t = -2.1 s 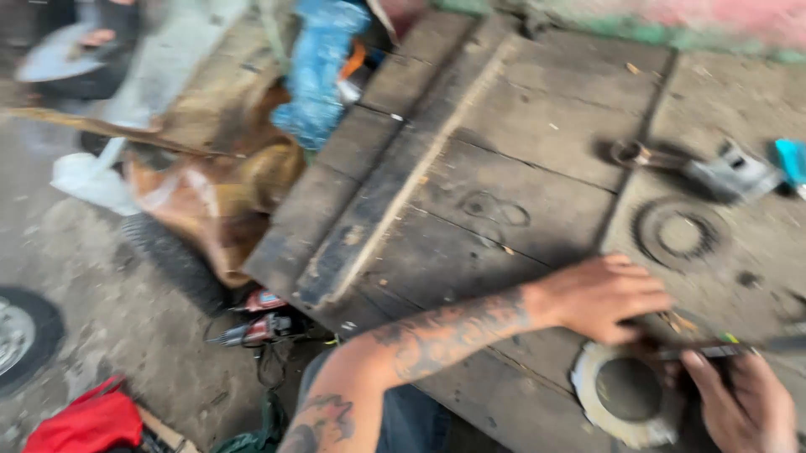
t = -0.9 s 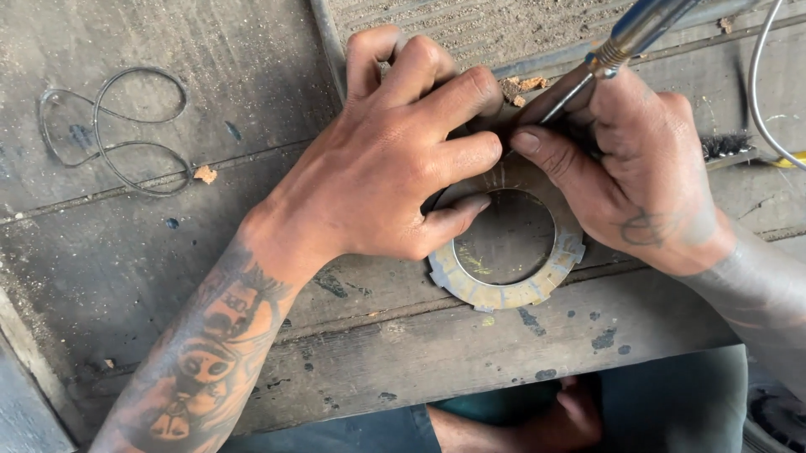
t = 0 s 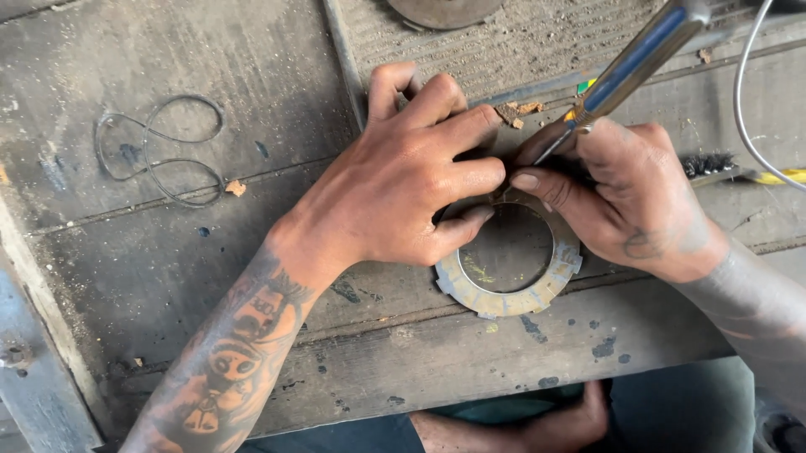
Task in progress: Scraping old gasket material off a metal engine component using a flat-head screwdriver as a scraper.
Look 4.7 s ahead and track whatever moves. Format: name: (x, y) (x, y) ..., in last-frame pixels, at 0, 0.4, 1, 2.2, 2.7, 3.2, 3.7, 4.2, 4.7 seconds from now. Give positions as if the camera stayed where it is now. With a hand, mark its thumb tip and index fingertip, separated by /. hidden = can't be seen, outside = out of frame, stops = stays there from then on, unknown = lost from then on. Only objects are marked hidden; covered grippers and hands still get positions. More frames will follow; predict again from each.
flat-head screwdriver with blue handle: (584, 115) (590, 114) (563, 129) (580, 99) (581, 91) (596, 91) (598, 316) (575, 319) (582, 298)
left hand: (487, 207)/(471, 184) (489, 208)/(470, 187) (491, 205)/(473, 187) (491, 199)/(463, 186) (490, 200)/(465, 188) (491, 199)/(466, 184) (491, 174)/(456, 184) (486, 170)/(461, 181) (466, 161)/(450, 188)
right hand: (520, 170)/(521, 154) (517, 169)/(524, 160) (512, 184)/(513, 160) (514, 159)/(515, 130) (512, 163)/(511, 132) (522, 155)/(527, 145) (530, 246)/(551, 251) (520, 249)/(556, 262) (531, 236)/(552, 250)

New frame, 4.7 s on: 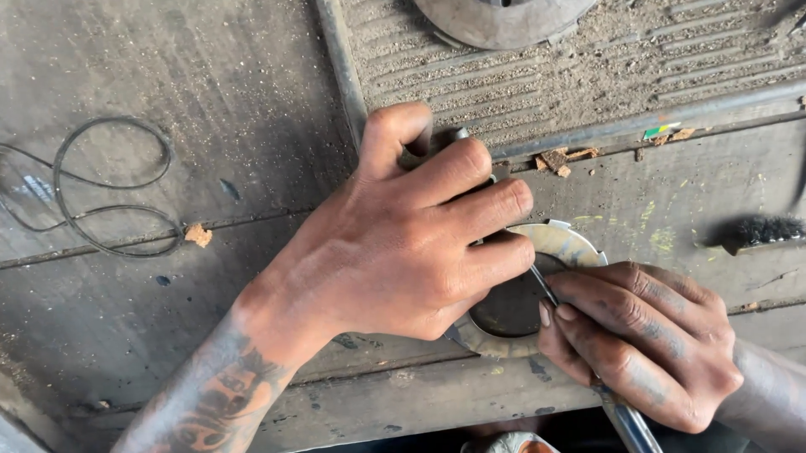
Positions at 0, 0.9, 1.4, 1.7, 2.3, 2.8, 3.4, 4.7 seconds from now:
flat-head screwdriver with blue handle: (607, 396) (597, 400) (592, 396) (589, 385) (585, 380) (582, 380) (593, 387) (626, 396)
tabbed metal clutch plate ring: (523, 291) (530, 298) (521, 308) (505, 306) (509, 320) stops
left hand: (489, 223)/(468, 258) (512, 230)/(481, 253) (505, 231)/(479, 256) (486, 219)/(476, 253) (518, 247)/(483, 259) (520, 251)/(485, 261) (518, 254)/(486, 266) (523, 261)/(482, 260)
right hand: (554, 309)/(574, 323) (539, 301)/(574, 328) (540, 298)/(575, 328) (537, 290)/(568, 316) (539, 289)/(571, 316) (540, 294)/(573, 317) (543, 296)/(575, 318) (558, 294)/(587, 312)

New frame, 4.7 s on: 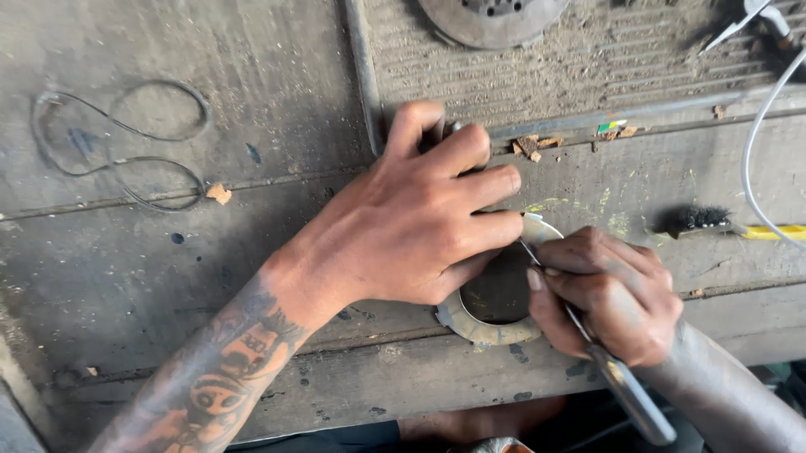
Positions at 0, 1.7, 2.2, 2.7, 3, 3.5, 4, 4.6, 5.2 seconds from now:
flat-head screwdriver with blue handle: (600, 355) (672, 174) (680, 178) (667, 185) (659, 188) (646, 195) (671, 197) (589, 258) (546, 356)
tabbed metal clutch plate ring: (502, 281) (502, 279) (502, 279) (502, 279) (502, 279) (502, 279) (502, 279) (502, 279) (507, 323)
right hand: (541, 269)/(565, 285) (605, 211)/(630, 230) (630, 217)/(613, 228) (628, 218)/(637, 252) (582, 206)/(600, 238) (614, 205)/(620, 214) (631, 202)/(619, 219) (569, 261)/(581, 250) (541, 359)/(548, 338)

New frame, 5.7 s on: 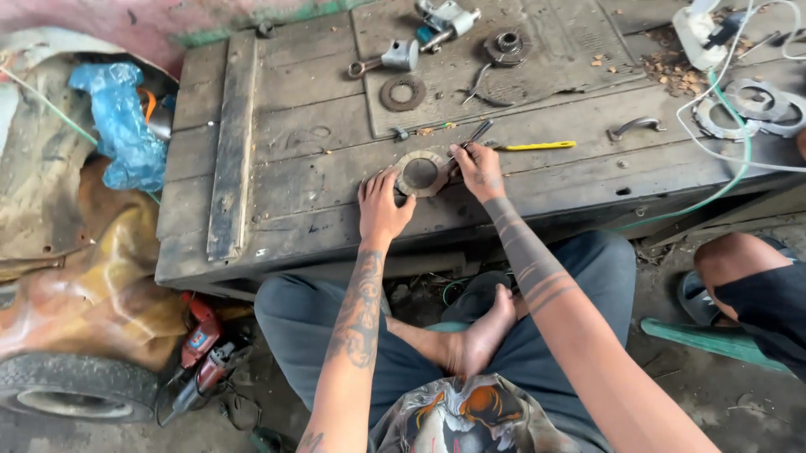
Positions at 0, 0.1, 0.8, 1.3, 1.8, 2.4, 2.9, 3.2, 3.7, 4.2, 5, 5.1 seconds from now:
flat-head screwdriver with blue handle: (472, 140) (471, 139) (464, 144) (469, 143) (464, 148) (466, 152) (467, 145) (470, 151) (477, 158) (490, 159) stops
left hand: (413, 200)/(399, 175) (410, 202)/(397, 175) (426, 199)/(405, 176) (426, 201)/(405, 175) (426, 200)/(406, 175) (424, 196)/(405, 172) (419, 142)/(419, 130) (421, 155)/(427, 140) (422, 158)/(427, 148) stops
right hand: (455, 147)/(459, 165) (459, 147)/(460, 165) (451, 151)/(457, 170) (451, 152)/(457, 169) (451, 155)/(459, 176) (451, 160)/(466, 180) (446, 159)/(462, 176) (452, 161)/(469, 176) (458, 166)/(467, 177) (467, 173)/(471, 179) stops

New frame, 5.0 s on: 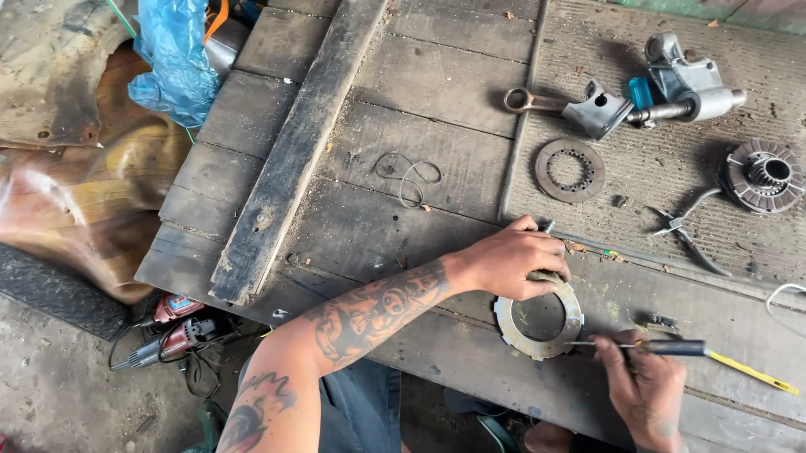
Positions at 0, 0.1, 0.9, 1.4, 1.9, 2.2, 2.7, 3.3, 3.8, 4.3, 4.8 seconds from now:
flat-head screwdriver with blue handle: (642, 346) (643, 346) (655, 345) (657, 345) (657, 348) (649, 356) (617, 394) (592, 417) (591, 405) stops
tabbed metal clutch plate ring: (538, 316) (538, 314) (538, 316) (535, 316) (537, 315) (536, 316) (540, 318) (537, 310) (532, 318) (521, 321) (525, 317)
left hand: (559, 289)/(565, 281) (559, 289)/(565, 281) (556, 289)/(565, 282) (557, 290)/(562, 278) (560, 289)/(556, 281) (560, 289)/(556, 282) (567, 315)/(561, 299) (570, 363)/(561, 359) (580, 369)/(581, 349) (563, 392)/(579, 347) (570, 392)/(582, 343)
right hand: (602, 342)/(599, 349) (604, 342)/(602, 350) (605, 340)/(610, 362) (606, 335)/(609, 352) (607, 337)/(607, 351) (610, 339)/(613, 356) (582, 341)/(593, 354) (578, 369)/(592, 379) (580, 369)/(583, 374) (578, 364)/(584, 369) (577, 361)/(587, 374)

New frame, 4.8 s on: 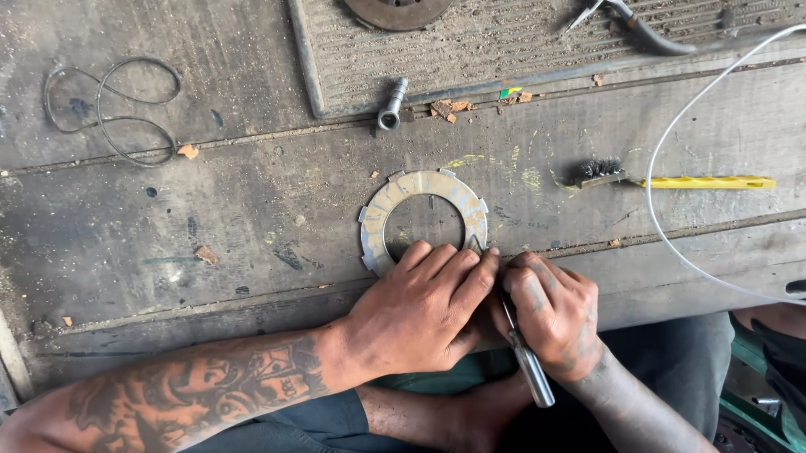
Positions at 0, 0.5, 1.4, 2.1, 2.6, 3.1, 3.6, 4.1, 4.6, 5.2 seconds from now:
flat-head screwdriver with blue handle: (518, 340) (519, 345) (479, 297) (513, 281) (588, 297) (630, 289) (597, 269) (569, 283) (598, 300) (555, 263)
tabbed metal clutch plate ring: (423, 229) (420, 226) (425, 240) (425, 240) (425, 240) (425, 240) (425, 240) (429, 243) (455, 283) (454, 297)
small metal banjo fitting: (393, 106) (393, 106) (393, 106) (393, 106) (393, 106) (503, 109) (490, 28) stops
left hand: (495, 323)/(495, 254) (497, 322)/(499, 256) (438, 224)/(463, 205) (376, 166)/(385, 164) (385, 147)/(405, 96) (490, 129)/(503, 123) (451, 184)/(466, 134) (437, 316)/(490, 217) (483, 324)/(512, 257) (468, 342)/(457, 269)
right hand: (493, 284)/(510, 287) (489, 291)/(509, 289) (508, 255)/(494, 240) (487, 267)/(491, 228) (557, 259)/(553, 232) (585, 251)/(569, 234) (562, 236)/(552, 217) (520, 299)/(513, 284) (543, 304)/(543, 295) (516, 300)/(541, 294)

